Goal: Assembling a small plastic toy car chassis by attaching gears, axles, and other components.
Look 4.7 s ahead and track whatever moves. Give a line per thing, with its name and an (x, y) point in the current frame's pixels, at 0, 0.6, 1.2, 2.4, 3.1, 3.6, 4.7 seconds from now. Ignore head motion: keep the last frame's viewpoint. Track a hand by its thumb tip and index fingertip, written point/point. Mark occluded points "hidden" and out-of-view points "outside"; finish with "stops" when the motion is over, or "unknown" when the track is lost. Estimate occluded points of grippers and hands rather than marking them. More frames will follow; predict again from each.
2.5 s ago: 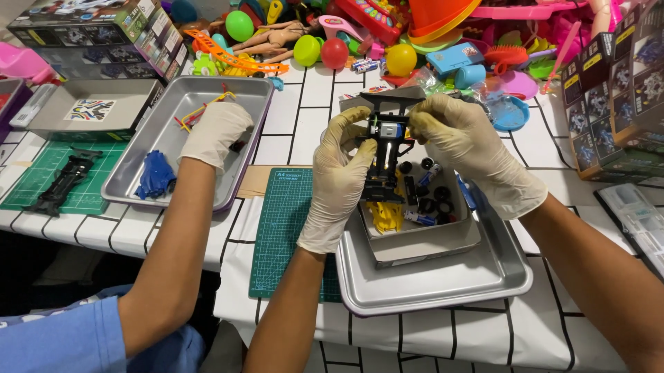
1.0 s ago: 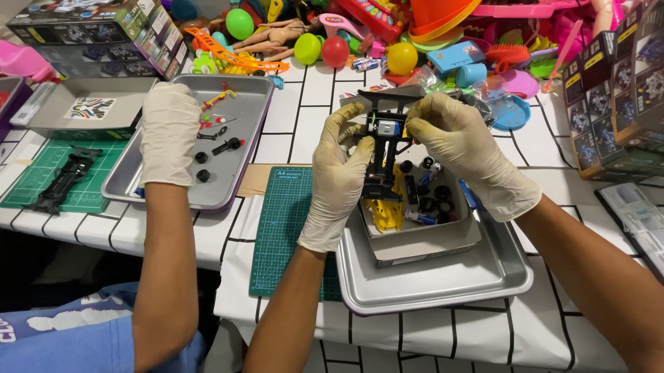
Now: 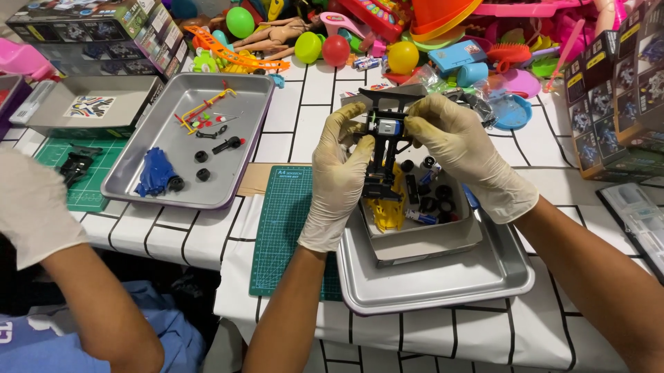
left hand: (371, 136)/(361, 105) (370, 137)/(359, 106) (371, 136)/(360, 107) (375, 136)/(365, 110) (374, 135)/(368, 113) (366, 135)/(363, 119) (363, 129)/(361, 133)
right hand: (402, 122)/(407, 123) (415, 114)/(408, 121) (411, 121)/(409, 125) (400, 136)/(401, 122) stops

